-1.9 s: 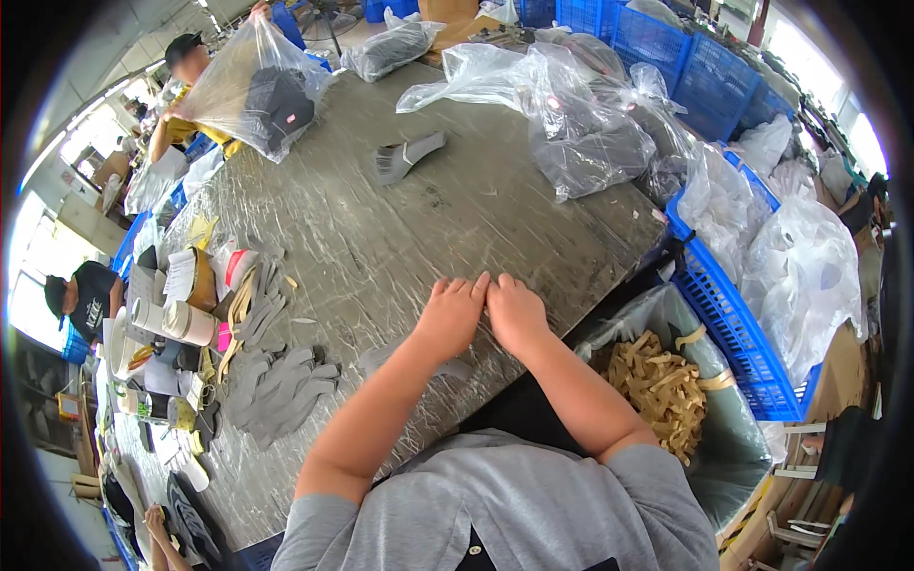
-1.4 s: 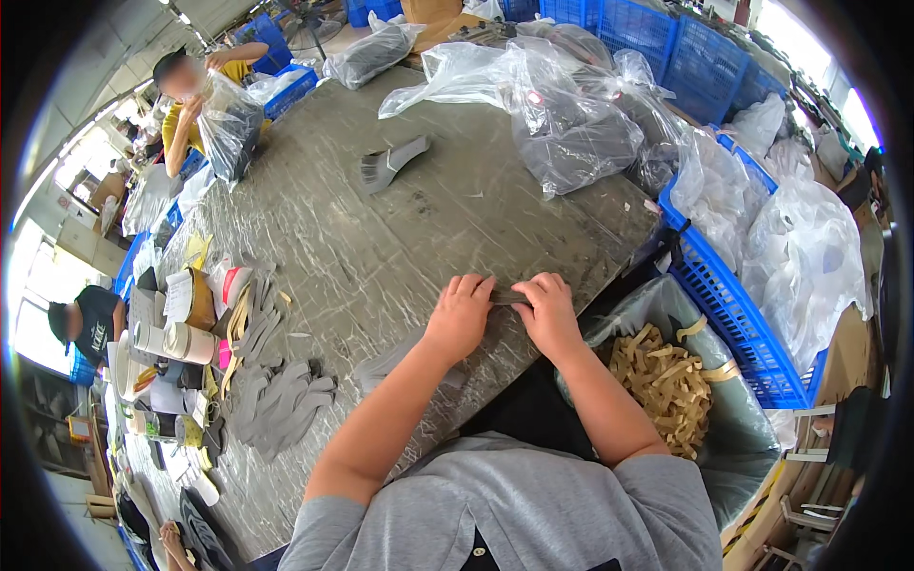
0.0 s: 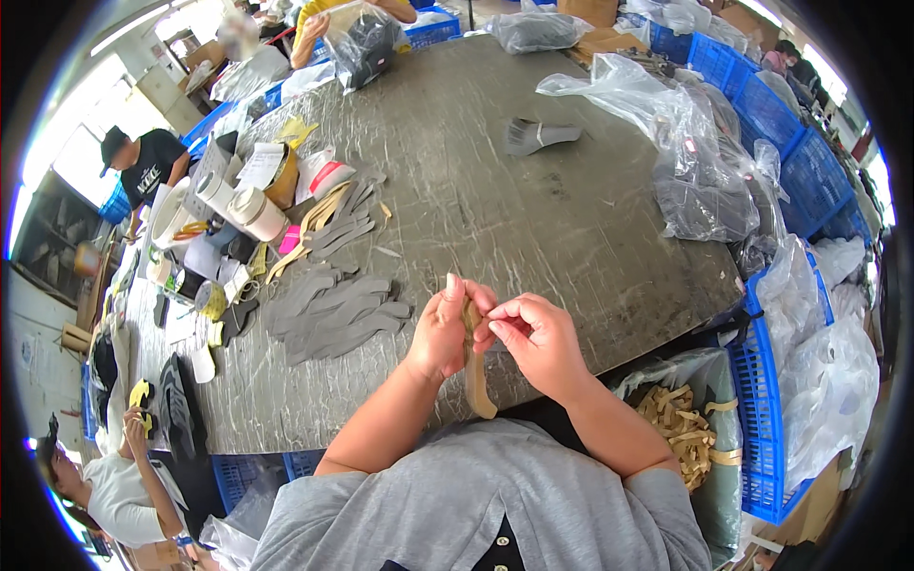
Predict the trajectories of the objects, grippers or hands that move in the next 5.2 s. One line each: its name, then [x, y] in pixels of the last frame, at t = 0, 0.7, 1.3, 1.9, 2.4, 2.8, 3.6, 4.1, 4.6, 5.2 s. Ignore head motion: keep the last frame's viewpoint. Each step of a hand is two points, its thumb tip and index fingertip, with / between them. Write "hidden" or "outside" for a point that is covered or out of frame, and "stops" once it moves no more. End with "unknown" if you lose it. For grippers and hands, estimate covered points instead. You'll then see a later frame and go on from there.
gray adhesive strip: hidden hidden hidden hidden [483, 361] [487, 340] [451, 345] [459, 392] stops
bunch of tan-backed gray strips: [476, 357] [459, 340] [458, 356] [466, 360] [421, 366] [389, 321] [358, 363] [345, 382] stops
left hand: [437, 270]/[490, 294] [451, 361]/[473, 286] [431, 351]/[488, 304] [461, 392]/[490, 305] [441, 307]/[446, 307] [468, 353]/[476, 345] [423, 353]/[426, 347] [415, 403]/[415, 398] stops
right hand: [492, 328]/[495, 318] [474, 346]/[475, 343] [469, 346]/[470, 351] [474, 359]/[477, 358] [511, 319]/[512, 316] [519, 324]/[516, 323] [583, 328]/[592, 317] [526, 373]/[527, 370] [510, 395]/[515, 391] [514, 391]/[517, 391]

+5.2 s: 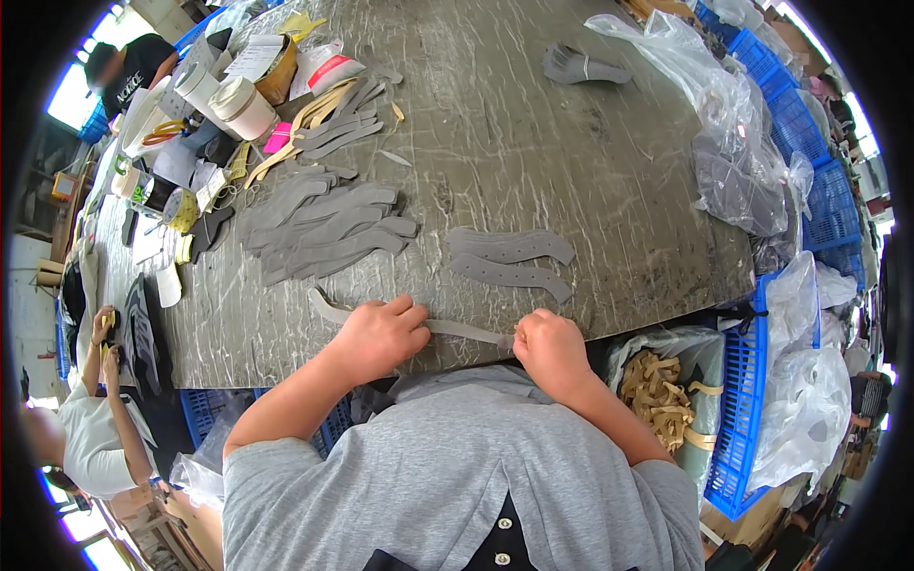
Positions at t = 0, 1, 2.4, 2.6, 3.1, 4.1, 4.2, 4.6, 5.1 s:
gray adhesive strip: [460, 330] [500, 303] [507, 274] [506, 274] [507, 275] [482, 270] [484, 270] [481, 271] [471, 272]
gray perforated fabric piece: [511, 276] [511, 276] hidden hidden hidden hidden hidden hidden [474, 267]
left hand: [410, 347]/[409, 339] [441, 300]/[436, 296] [461, 262]/[452, 258] [463, 263]/[454, 260] [464, 266]/[455, 261] [465, 266]/[455, 262] [469, 269]/[460, 265] [465, 263]/[454, 260] [410, 266]/[402, 264]
right hand: [521, 337]/[523, 336] [657, 337]/[662, 330] [559, 288]/[571, 255] [560, 289]/[571, 257] [560, 288]/[571, 258] [498, 326]/[493, 282] [498, 325]/[494, 282] [498, 326]/[492, 282] [522, 300]/[532, 257]

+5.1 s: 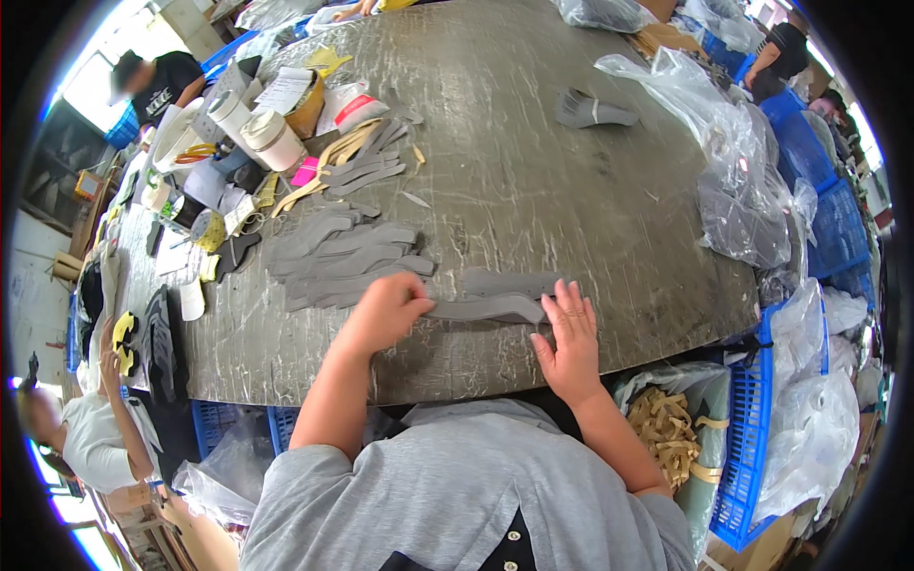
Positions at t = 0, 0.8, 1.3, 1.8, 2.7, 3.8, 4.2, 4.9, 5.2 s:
gray adhesive strip: [483, 310] [384, 276] [359, 282] [359, 282] [359, 282] hidden hidden hidden hidden
gray adhesive strip: hidden hidden hidden hidden [492, 353] [501, 335] [491, 338] [503, 332] [502, 332]
gray perforated fabric piece: [486, 305] [386, 274] [359, 279] [359, 279] [359, 279] hidden hidden hidden hidden
bunch of tan-backed gray strips: hidden hidden [406, 355] [412, 356] hidden [368, 309] hidden hidden hidden
tan backing paper: hidden hidden hidden hidden hidden [573, 321] [605, 372] [562, 374] [560, 380]
left hand: [427, 302]/[419, 300] [369, 294]/[364, 288] [527, 376]/[515, 301] [536, 389]/[528, 305] [508, 331]/[515, 320] [449, 344]/[458, 338] [430, 345]/[423, 337] [451, 329]/[445, 325] [452, 329]/[445, 326]
right hand: [531, 338]/[541, 297] [510, 349]/[495, 318] [497, 351]/[491, 343] [508, 349]/[505, 349] [507, 353]/[506, 350] [612, 303]/[607, 306] [604, 332]/[608, 320] [549, 336]/[556, 331] [549, 335]/[556, 330]

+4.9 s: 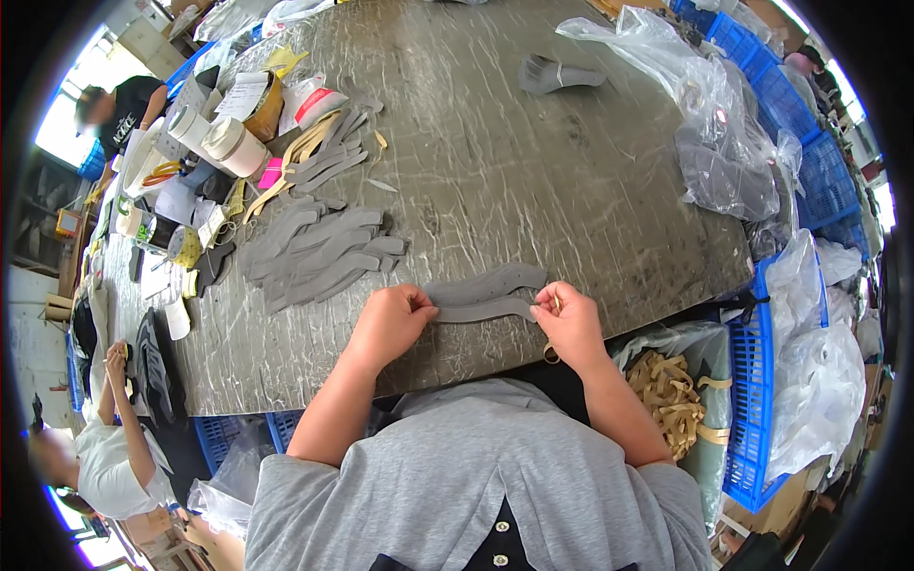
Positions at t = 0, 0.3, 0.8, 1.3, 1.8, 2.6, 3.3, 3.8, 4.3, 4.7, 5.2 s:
gray adhesive strip: [483, 310] [482, 310] [463, 314] [459, 302] [336, 279] [336, 279] hidden hidden hidden hidden hidden
gray adhesive strip: hidden hidden hidden hidden hidden hidden [473, 289] [465, 276] [478, 317] stops
gray perforated fabric piece: [483, 303] [483, 303] [483, 303] [455, 299] [336, 275] [336, 275] hidden hidden hidden hidden hidden
bunch of tan-backed gray strips: hidden hidden hidden hidden [358, 349] hidden hidden [377, 363] hidden hidden hidden
tan backing paper: [551, 347] [550, 353] hidden hidden hidden [489, 374] [591, 306] [597, 299] [560, 330] [548, 301] hidden
left hand: [431, 312]/[425, 309] [432, 312]/[425, 310] [435, 313]/[426, 308] [410, 305]/[400, 300] [468, 344]/[436, 264] [495, 360]/[493, 271] [423, 307]/[413, 307] [411, 301]/[407, 300] [422, 327]/[418, 322] [426, 324]/[420, 321] [426, 321]/[420, 318]
right hand: [534, 308]/[540, 303] [533, 307]/[541, 302] [520, 325]/[493, 310] [529, 320]/[510, 297] [460, 333]/[455, 325] [473, 329]/[473, 330] [638, 245]/[635, 253] [520, 303]/[521, 280] [532, 312]/[539, 306] [527, 307]/[537, 299] [525, 312]/[525, 300]

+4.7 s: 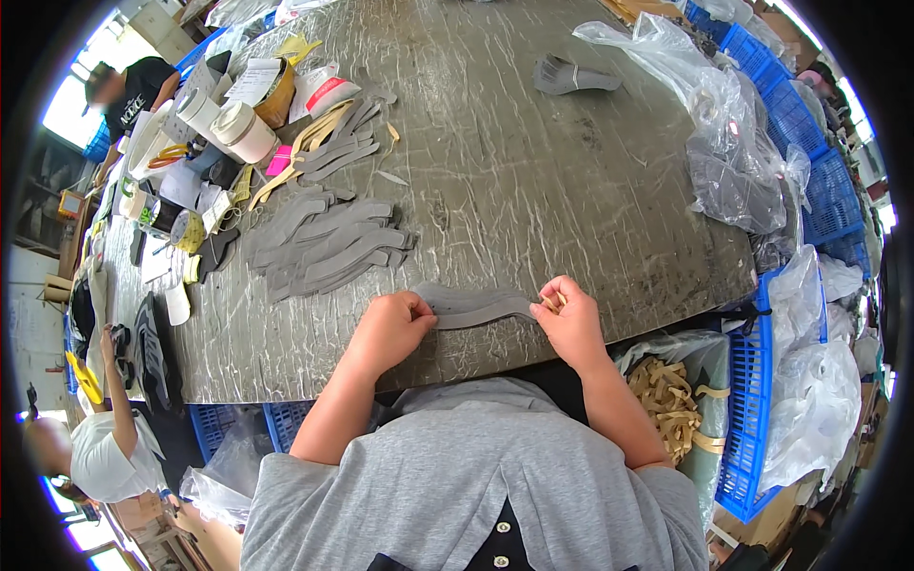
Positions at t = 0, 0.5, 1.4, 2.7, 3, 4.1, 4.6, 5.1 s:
gray adhesive strip: [483, 315] [479, 314] [447, 291] [352, 277] [352, 277] hidden hidden hidden
gray adhesive strip: hidden hidden hidden hidden [458, 380] [477, 303] [466, 302] [452, 303]
gray perforated fabric piece: [481, 307] [481, 307] [453, 286] [359, 271] stops
tan backing paper: [554, 303] hidden hidden [496, 339] [505, 335] [547, 298] [542, 318] [535, 339]
left hand: [431, 320]/[426, 316] [431, 317]/[425, 313] [392, 300]/[383, 296] [478, 353]/[478, 266] [472, 311]/[479, 293] [422, 298]/[414, 298] stops
right hand: [533, 307]/[543, 299] [531, 312]/[532, 300] [541, 309]/[532, 285] [475, 326]/[475, 330] [502, 306]/[493, 305] [525, 302]/[535, 297] [519, 313]/[510, 300] [505, 326]/[479, 306]

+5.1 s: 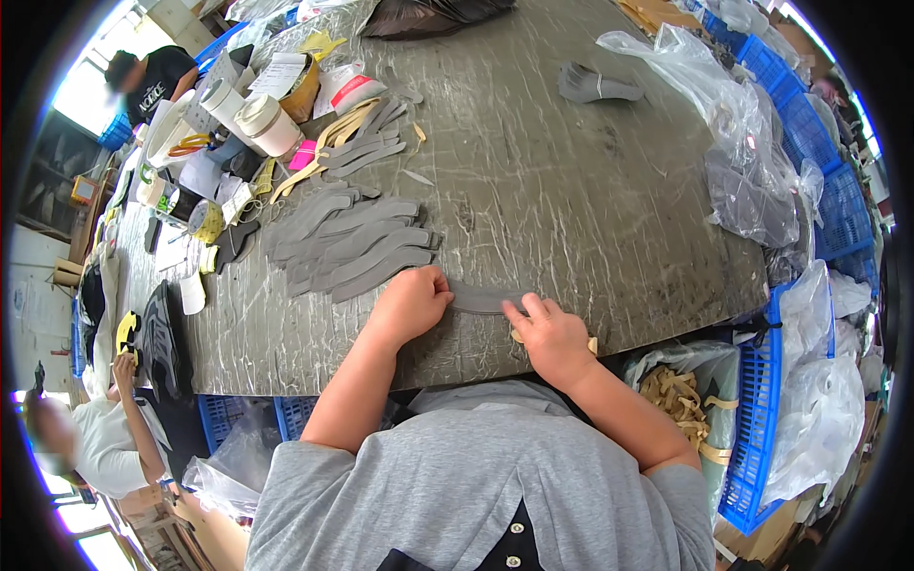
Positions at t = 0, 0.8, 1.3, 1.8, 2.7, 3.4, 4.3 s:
gray adhesive strip: [481, 303] [365, 275] [365, 275] [365, 275] hidden hidden hidden
gray adhesive strip: hidden hidden hidden hidden hidden [471, 342] [560, 294]
gray perforated fabric piece: [483, 297] [483, 297] [483, 297] [483, 297] [393, 262] [384, 273] [384, 273]
bunch of tan-backed gray strips: hidden hidden [418, 341] [418, 342] hidden hidden [356, 318]
tan backing paper: [554, 343] [514, 325] [525, 324] [527, 332] [528, 333] [535, 343] [633, 311]
left hand: [448, 297]/[439, 293] [386, 289]/[355, 256] [527, 387]/[519, 278] [534, 384]/[521, 276] [373, 272]/[365, 261] [495, 317]/[481, 301] [321, 228]/[324, 236]
right hand: [524, 328]/[500, 308] [492, 327]/[489, 316] [496, 335]/[492, 331] [501, 343]/[496, 337] [492, 315]/[490, 315] [508, 295]/[509, 302] [631, 309]/[632, 312]

